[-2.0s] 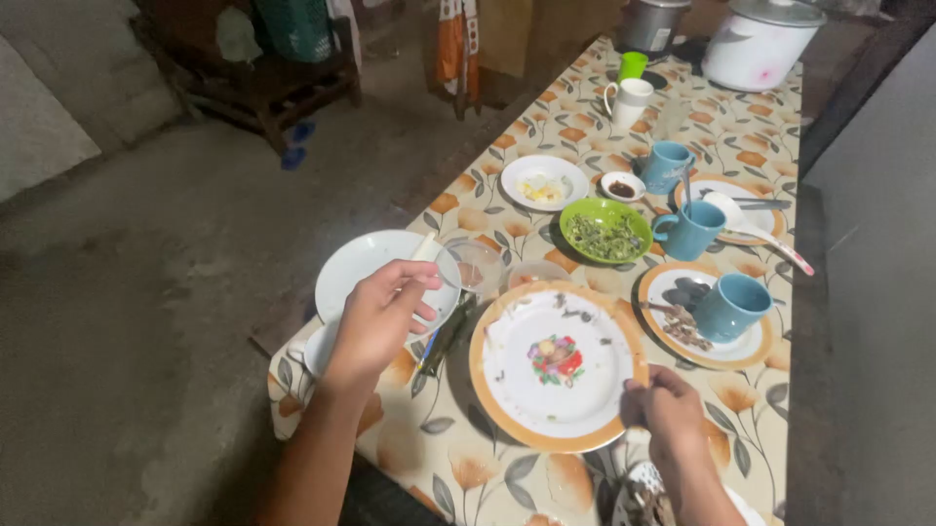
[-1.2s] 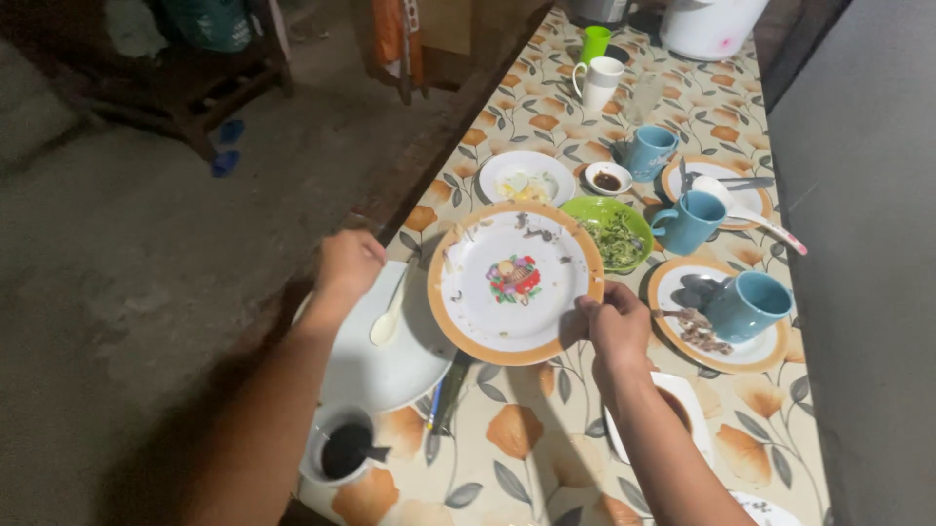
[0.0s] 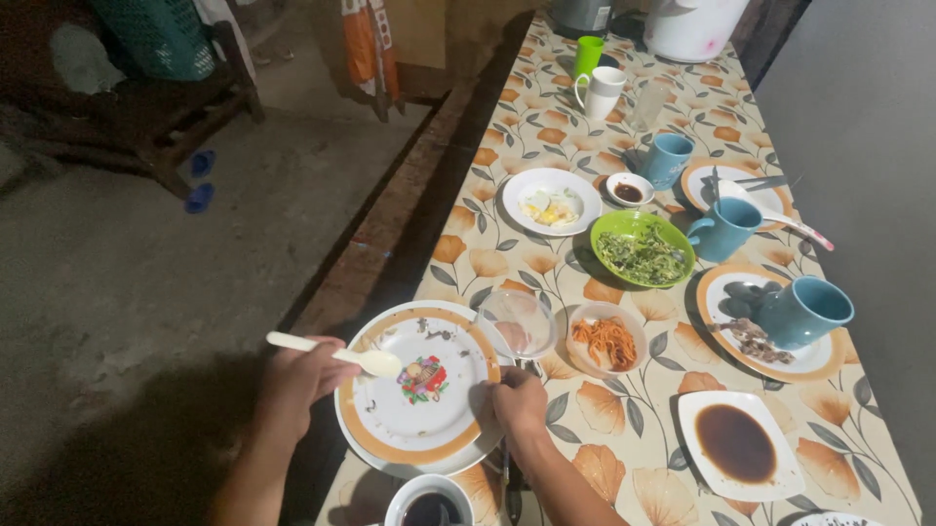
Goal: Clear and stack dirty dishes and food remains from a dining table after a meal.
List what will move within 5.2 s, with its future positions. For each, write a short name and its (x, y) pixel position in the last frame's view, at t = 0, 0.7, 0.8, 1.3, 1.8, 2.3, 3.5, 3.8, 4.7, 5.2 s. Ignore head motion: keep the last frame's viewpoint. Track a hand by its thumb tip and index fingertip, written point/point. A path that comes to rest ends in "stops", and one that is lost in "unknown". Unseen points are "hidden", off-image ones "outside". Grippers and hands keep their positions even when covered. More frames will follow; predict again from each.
cream plastic spoon: (336, 354) (392, 350) (399, 346) (418, 343) (420, 360) hidden (421, 373) stops
clear round plastic lid: (516, 323) (518, 305) (527, 303) (528, 298) (573, 246) (610, 332) (601, 338) (600, 341) (627, 324) (628, 335)
blue mug: (801, 313) (801, 313) (801, 313) (801, 313) (801, 313) (801, 313) (801, 313) (801, 313) (799, 308) (881, 404)
left hand: (333, 349)/(339, 349) (377, 343)/(392, 345) (383, 342)/(398, 343) (391, 341)/(404, 339) (369, 372)/(369, 363) (513, 308)/(513, 292) (594, 363)/(572, 306) (595, 373)/(566, 308) (680, 332)/(654, 280) (704, 358)/(693, 345)
right hand: (493, 386)/(489, 375) (499, 326)/(514, 267) (498, 330)/(513, 260) (514, 333)/(504, 274) (562, 289)/(574, 210) (604, 387)/(606, 295) (588, 392)/(596, 304) (587, 393)/(597, 304) (770, 312)/(845, 271) (853, 410)/(919, 351)

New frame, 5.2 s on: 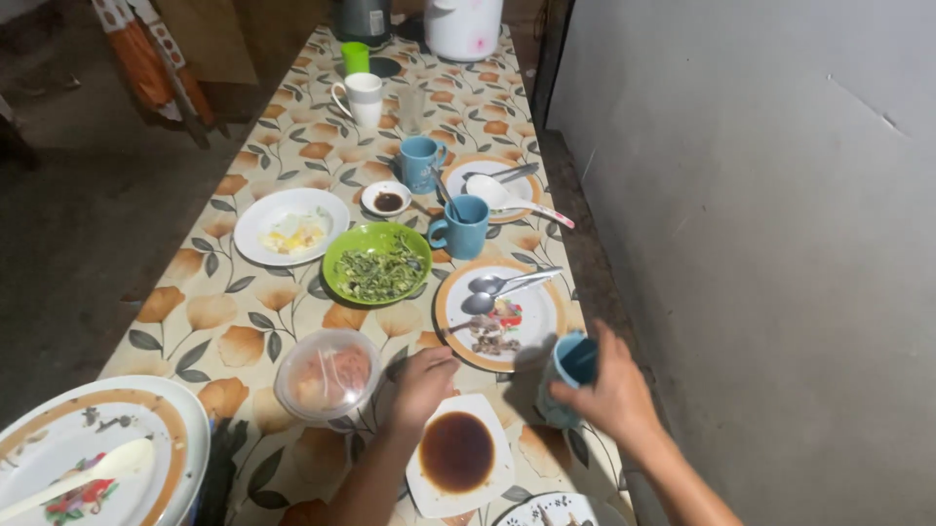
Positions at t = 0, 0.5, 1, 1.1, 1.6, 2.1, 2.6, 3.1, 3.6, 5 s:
orange-rimmed floral plate: (499, 314) (499, 314) (499, 314) (499, 314) (499, 314) (520, 311) (490, 290) (250, 351) (44, 344) (109, 340)
blue mug: (570, 378) (577, 407) stops
pair of metal spoons: (506, 286) (506, 286) (512, 289) (511, 290) (544, 267) (592, 294) (579, 221) (375, 232) (381, 300) (509, 380)
left hand: (453, 363)/(451, 350) (480, 363)/(475, 347) (426, 366)/(436, 357) (426, 366)/(436, 358) (457, 347)/(460, 342) (471, 345)/(469, 339) (391, 286)/(401, 291) (119, 344)/(184, 333) outside outside/(68, 371)
right hand: (554, 389)/(600, 317) (550, 388)/(577, 331) (530, 300)/(522, 270) (531, 297)/(521, 268) (559, 284)/(557, 273) (572, 304)/(575, 302) (561, 252)/(558, 253) (350, 261)/(367, 274) (405, 334)/(396, 338) (504, 398)/(515, 400)

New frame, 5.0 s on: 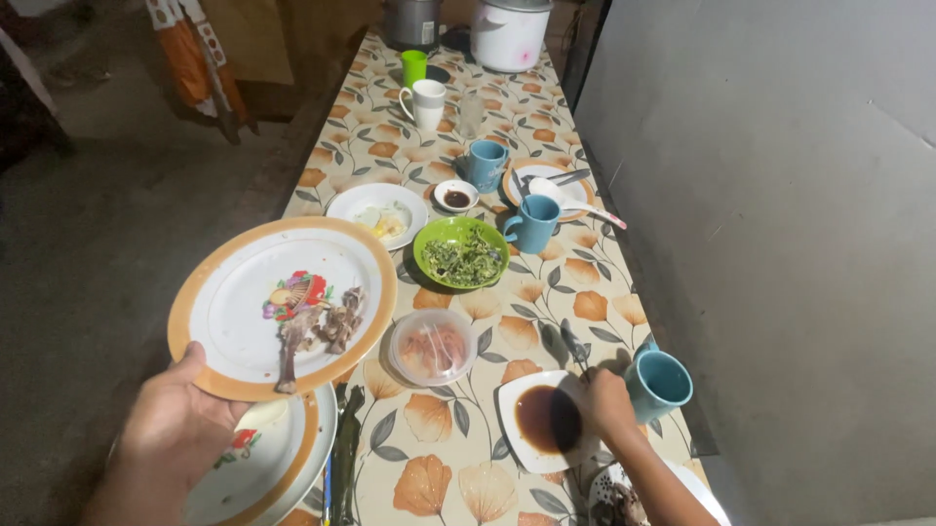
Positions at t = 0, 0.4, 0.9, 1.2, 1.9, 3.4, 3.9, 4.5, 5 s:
orange-rimmed floral plate: (284, 307) (242, 328) (225, 358) (256, 353) (379, 376) (605, 433) (653, 496) (574, 460) (571, 468)
pair of metal spoons: (582, 362) (575, 364) (567, 381) (547, 396) (507, 462) outside outside outside outside
square white sauce dish: (547, 419) (550, 416) (532, 438) (504, 457) (437, 525) outside stops
left hand: (191, 346)/(237, 334) (139, 376)/(194, 356) (116, 411)/(174, 387) (166, 404)/(201, 374) (298, 398)/(314, 367) (538, 423)/(539, 385) (580, 506)/(563, 463) (533, 501)/(493, 465) (533, 508)/(502, 464)
right hand: (577, 379)/(585, 382) (579, 385)/(583, 378) (579, 408)/(573, 400) (554, 432)/(553, 425) (509, 507)/(516, 500) outside outside outside outside

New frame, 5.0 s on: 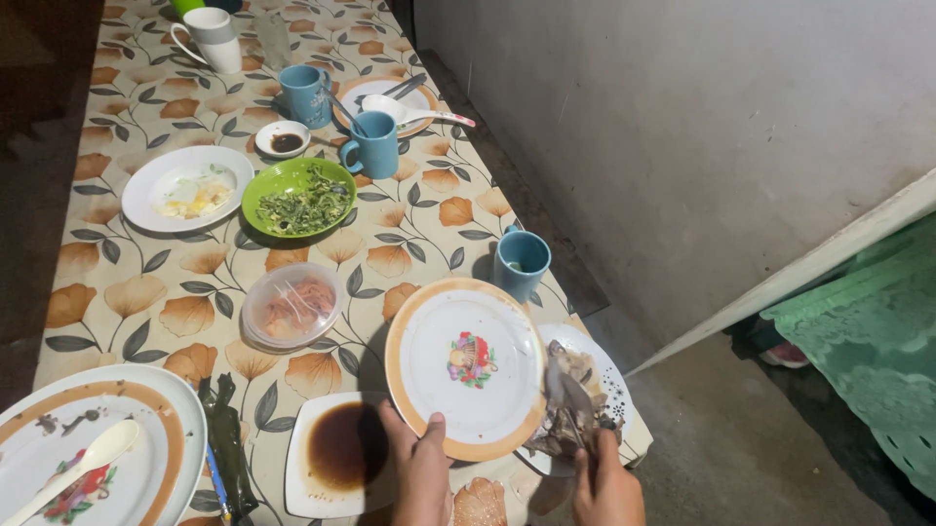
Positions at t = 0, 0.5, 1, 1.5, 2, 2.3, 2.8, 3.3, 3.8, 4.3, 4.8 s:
orange-rimmed floral plate: (467, 368) (467, 369) (478, 359) (482, 348) (482, 348) (464, 349) (461, 354) (494, 367) (499, 386) (485, 384) (478, 372)
pair of metal spoons: (573, 406) (570, 406) (556, 403) (577, 437) (567, 406) (565, 393) (506, 414) (502, 354) (519, 349) (557, 399) (550, 428)
left hand: (438, 414)/(404, 389) (437, 415)/(399, 385) (447, 404)/(415, 373) (448, 393)/(415, 365) (447, 397)/(416, 366) (428, 399)/(396, 368) (429, 403)/(393, 369) (456, 408)/(425, 368) (461, 421)/(428, 378) (453, 419)/(417, 372) (448, 414)/(414, 373)
right hand: (580, 454)/(591, 431) (567, 441)/(578, 419) (558, 447)/(565, 426) (574, 483)/(579, 458) (560, 450)/(563, 427) (558, 434)/(565, 413) (518, 459)/(521, 429) (506, 395)/(514, 372) (520, 393)/(528, 379) (552, 430)/(562, 416) (554, 469)/(561, 451)

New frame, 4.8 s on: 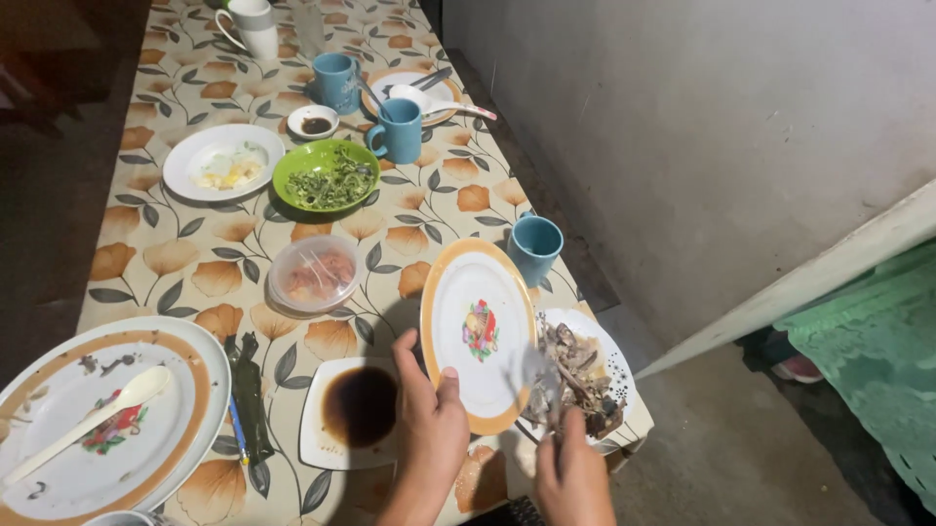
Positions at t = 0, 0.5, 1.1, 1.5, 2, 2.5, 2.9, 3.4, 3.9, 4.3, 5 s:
orange-rimmed floral plate: (102, 421) (102, 421) (102, 421) (102, 421) (102, 421) (102, 421) (102, 421) (120, 388) (112, 393) outside outside
orange-rimmed floral plate: (478, 335) (487, 318) (483, 286) (392, 291) (98, 267) (190, 297) (214, 287) (237, 289) (279, 295) (161, 376) (88, 378)
cream plastic spoon: (91, 422) (91, 422) (91, 422) (91, 422) (91, 422) (146, 391) outside (68, 432) (13, 446) outside outside
pair of metal spoons: (546, 397) (502, 411) (565, 329) (519, 284) (315, 185) (352, 222) (387, 233) (404, 241) (435, 242) (323, 289) (312, 294)
left hand: (448, 371)/(418, 332) (450, 356)/(426, 316) (443, 322)/(411, 282) (370, 331)/(321, 301) (35, 362)/(38, 356) (116, 412)/(117, 397) outside (87, 453)/(85, 462) (40, 439)/(8, 450) outside outside
right hand: (547, 435)/(554, 420) (516, 459)/(516, 438) (554, 361)/(553, 345) (491, 293)/(481, 300) (277, 224)/(289, 226) (330, 256)/(341, 247) (360, 261)/(364, 259) (375, 267)/(386, 257) (409, 271)/(413, 261) (309, 334)/(309, 324) (299, 330)/(306, 324)

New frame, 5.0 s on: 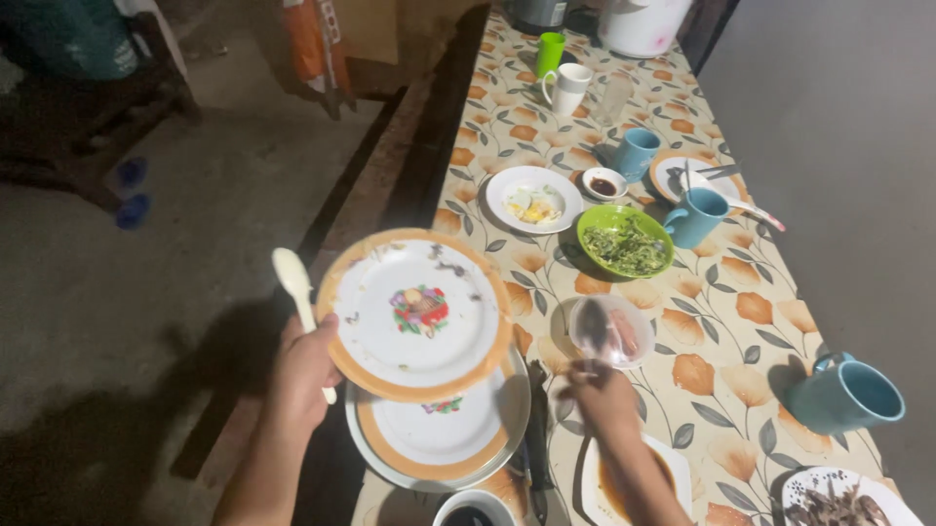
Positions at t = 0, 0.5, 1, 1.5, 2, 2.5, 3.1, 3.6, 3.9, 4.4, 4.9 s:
orange-rimmed floral plate: (415, 313) (708, 433) outside (812, 516) (818, 501) (808, 491) (802, 484) (802, 483) (788, 464) (822, 450) (843, 454)
cream plastic spoon: (306, 319) (617, 343) (738, 415) (733, 404) (729, 398) (723, 392) (721, 389) (718, 392) (710, 382) (744, 381) (763, 386)
pair of metal spoons: (592, 345) (691, 432) (834, 492) (834, 448) (836, 428) (859, 474) (848, 503) (826, 487) outside (825, 525) outside
left hand: (329, 316)/(333, 311) (638, 359)/(646, 351) (764, 437)/(765, 432) (761, 424)/(760, 410) (753, 417)/(753, 412) (748, 410)/(747, 406) (744, 408)/(744, 404) (738, 415)/(731, 397) (733, 407)/(716, 390) (762, 402)/(735, 372) (790, 403)/(774, 384)
right hand: (575, 374)/(572, 368) (701, 495)/(680, 473) outside/(801, 519) (816, 484)/(799, 468) (819, 454)/(812, 447) (842, 496)/(837, 485) outside/(816, 515) (827, 525)/(825, 508) outside outside outside

